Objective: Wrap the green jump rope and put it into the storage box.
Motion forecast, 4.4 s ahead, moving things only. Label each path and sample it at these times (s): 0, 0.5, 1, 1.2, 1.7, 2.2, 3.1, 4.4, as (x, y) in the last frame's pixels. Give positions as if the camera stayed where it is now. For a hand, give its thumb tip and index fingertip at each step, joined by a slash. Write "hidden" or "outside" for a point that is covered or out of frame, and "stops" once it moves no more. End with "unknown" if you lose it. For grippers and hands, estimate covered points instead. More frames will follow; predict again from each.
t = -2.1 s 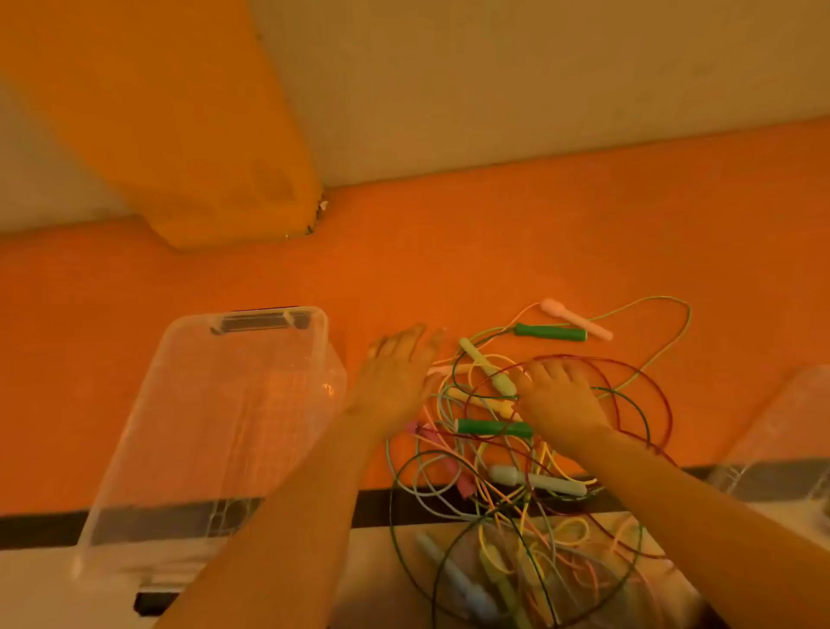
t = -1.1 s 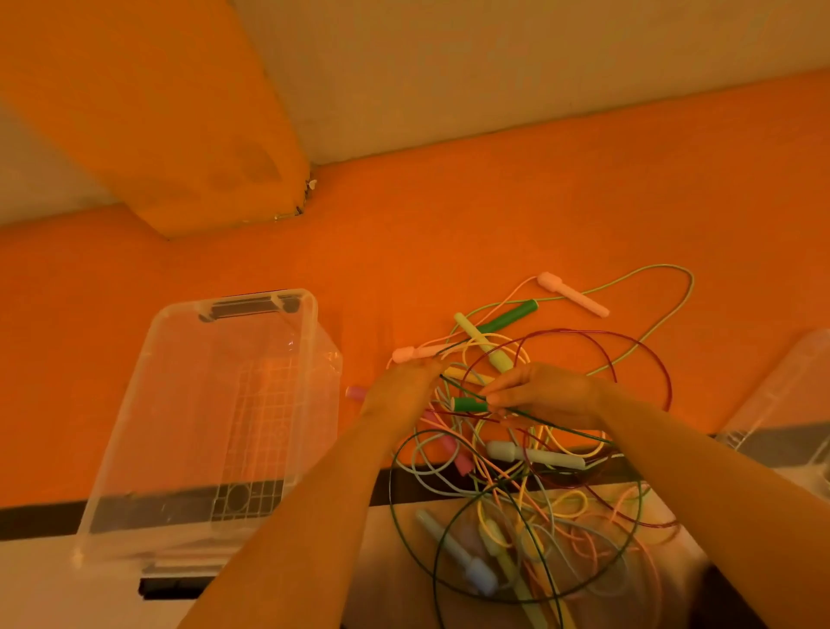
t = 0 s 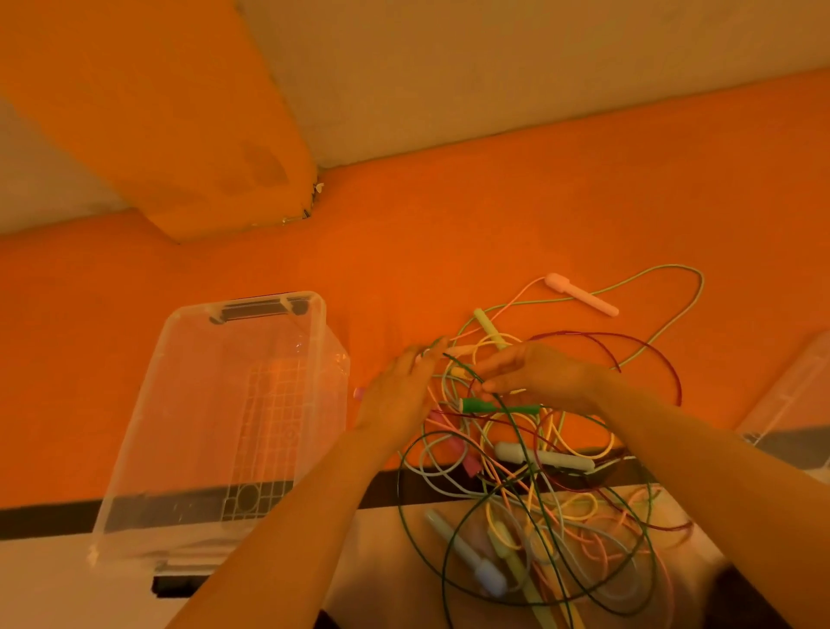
green jump rope: (498, 407) (501, 404) (497, 406) (497, 405) (435, 351) (421, 352) (306, 353) (500, 336)
left hand: (426, 395)/(441, 335) (440, 391)/(441, 383) (445, 388)/(446, 383) (438, 386)/(439, 373) (422, 367)/(408, 351) (388, 367)/(366, 327) (294, 367)/(283, 347) (487, 398)/(477, 353)
right hand: (483, 391)/(470, 377) (521, 395)/(509, 385) (476, 388)/(470, 386) (485, 374)/(477, 370) (537, 349)/(529, 341) (637, 300)/(601, 277) (732, 376)/(722, 359) (522, 404)/(518, 413)

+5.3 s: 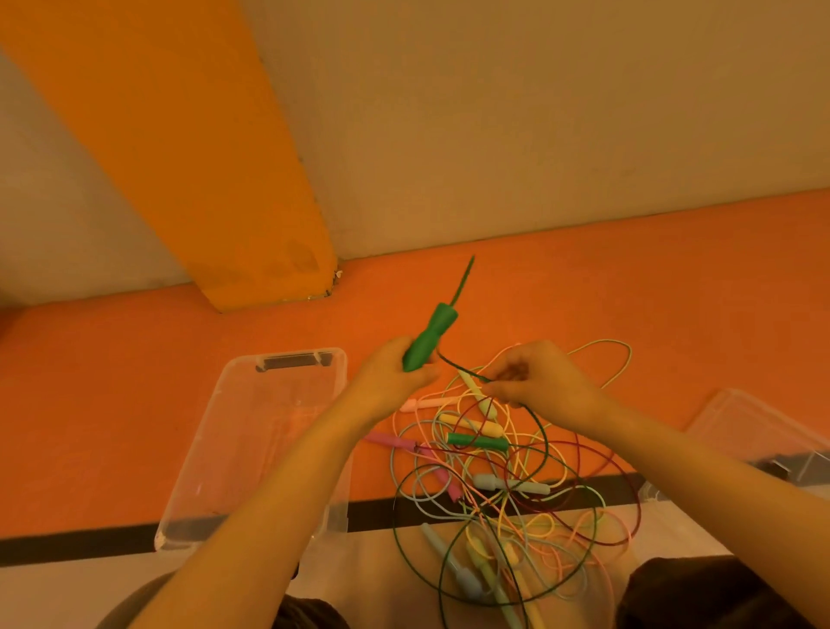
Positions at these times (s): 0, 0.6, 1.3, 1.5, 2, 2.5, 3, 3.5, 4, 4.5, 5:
green jump rope: (431, 337) (445, 344) (387, 322) (428, 331) (420, 316) (378, 308) (441, 327) (417, 309) (380, 304) (441, 318) (376, 288)
left hand: (436, 370)/(432, 359) (452, 380)/(446, 363) (394, 347)/(385, 340) (441, 360)/(438, 345) (438, 342)/(435, 322) (393, 329)/(385, 318) (454, 354)/(449, 333) (434, 333)/(431, 322) (395, 321)/(390, 321) (462, 341)/(454, 324) (398, 301)/(396, 294)
right hand: (480, 393)/(483, 388) (486, 406)/(487, 398) (510, 358)/(503, 351) (480, 369)/(473, 360) (486, 419)/(481, 411) (508, 370)/(503, 360) (469, 367)/(464, 356) (466, 427)/(465, 423) (503, 352)/(499, 352) (465, 342)/(458, 336) (494, 358)/(493, 350)

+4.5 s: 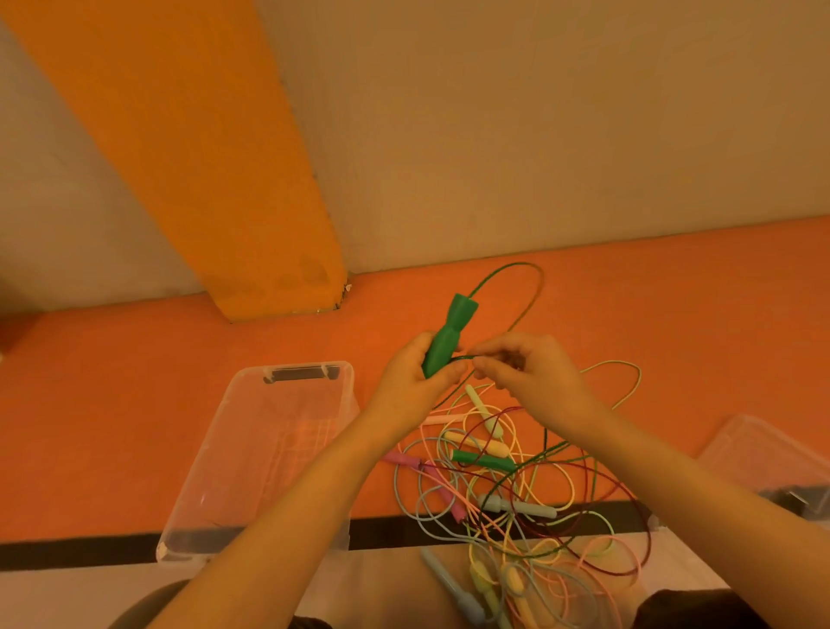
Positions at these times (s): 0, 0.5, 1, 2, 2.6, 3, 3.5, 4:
green jump rope: (449, 337) (386, 305) (422, 289) (415, 293) (440, 299) (430, 308) (463, 311) (439, 311)
left hand: (469, 360)/(462, 343) (407, 319)/(405, 312) (442, 305)/(438, 285) (435, 308)/(431, 303) (461, 314)/(459, 309) (447, 325)/(441, 325) (481, 333)/(480, 313) (456, 327)/(454, 319)
right hand: (473, 361)/(466, 355) (501, 378)/(500, 370) (504, 302)/(499, 310) (543, 319)/(548, 313) (518, 375)/(514, 364) (544, 335)/(549, 324) (519, 366)/(519, 350) (564, 354)/(568, 343)

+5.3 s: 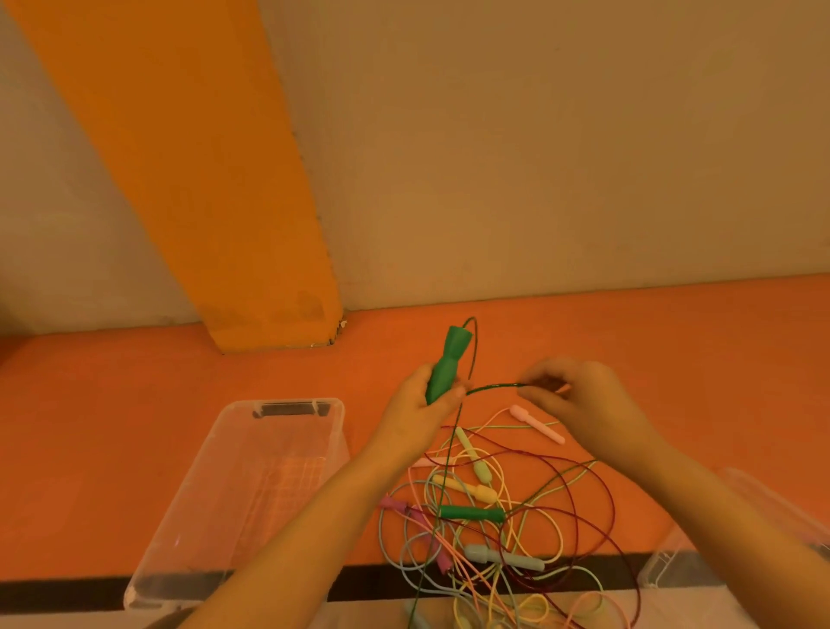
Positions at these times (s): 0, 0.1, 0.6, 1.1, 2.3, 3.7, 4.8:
green jump rope: (447, 366) (461, 368) (394, 339) (452, 374) (454, 370) (467, 393) (436, 371)
left hand: (464, 386)/(464, 377) (474, 391)/(475, 379) (414, 354)/(415, 345) (469, 394)/(466, 385) (464, 392)/(465, 383) (487, 430)/(475, 404) (462, 402)/(451, 384)
right hand: (518, 393)/(513, 388) (501, 397)/(495, 389) (585, 431)/(578, 422) (502, 413)/(496, 405) (496, 407)/(490, 398) (511, 372)/(511, 368) (452, 492)/(452, 477)

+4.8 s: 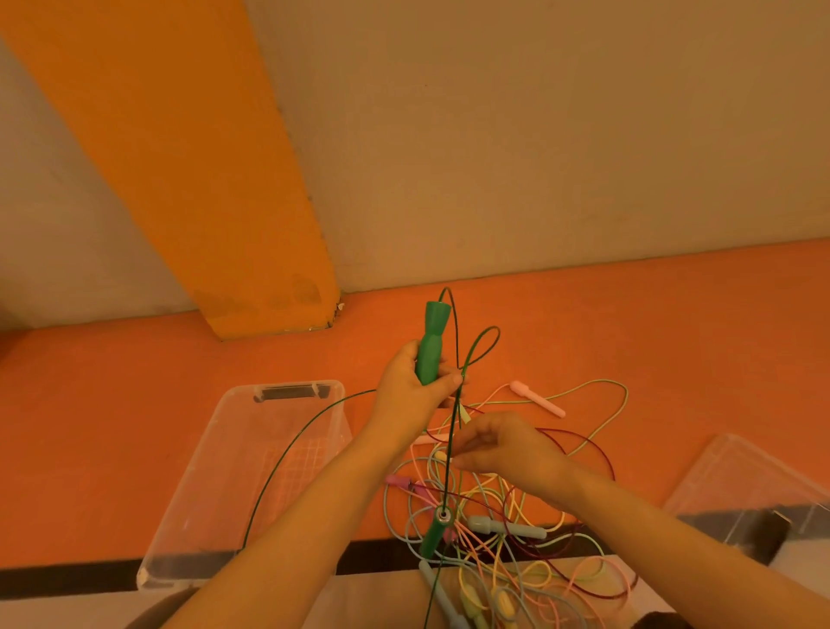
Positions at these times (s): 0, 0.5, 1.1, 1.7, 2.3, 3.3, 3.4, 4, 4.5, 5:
green jump rope: (432, 348) (430, 347) (460, 391) (440, 376) (461, 379) (474, 419) (478, 425) (484, 397) stops
left hand: (459, 377)/(447, 360) (454, 369)/(445, 355) (487, 435)/(470, 400) (465, 370)/(448, 362) (470, 378)/(465, 375) (493, 458)/(482, 415) (495, 464)/(485, 423) (461, 417)/(455, 368) (473, 421)/(451, 380) (472, 415)/(452, 370)
right hand: (452, 467)/(451, 452) (459, 423)/(461, 417) (536, 323)/(544, 320) (442, 441)/(437, 418) (473, 399)/(478, 384) (511, 418)/(467, 377) (508, 420)/(480, 389) (505, 402)/(506, 382) (496, 403)/(500, 379) (500, 399)/(481, 339)

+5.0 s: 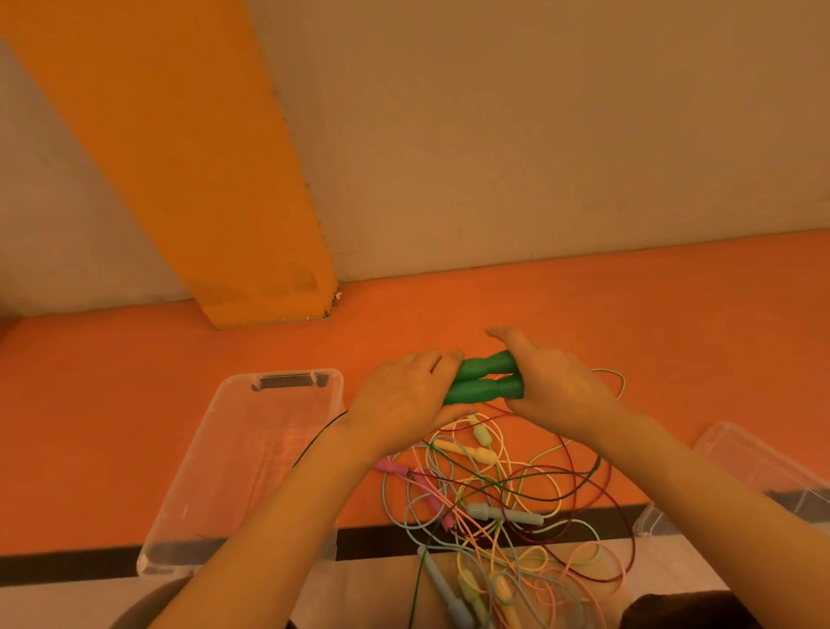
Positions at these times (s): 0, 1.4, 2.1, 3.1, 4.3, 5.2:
green jump rope: (482, 380) (393, 324) (356, 307) (401, 306) (430, 311) (440, 320)
left hand: (473, 402)/(453, 358) (386, 347)/(364, 312) (352, 330)/(322, 311) (409, 329)/(383, 309) (441, 330)/(421, 327) (449, 338)/(433, 336)
right hand: (501, 386)/(483, 327) (565, 341)/(566, 339) (579, 328)/(573, 315) (496, 385)/(479, 373) (413, 427)/(397, 434) (405, 438)/(391, 459)

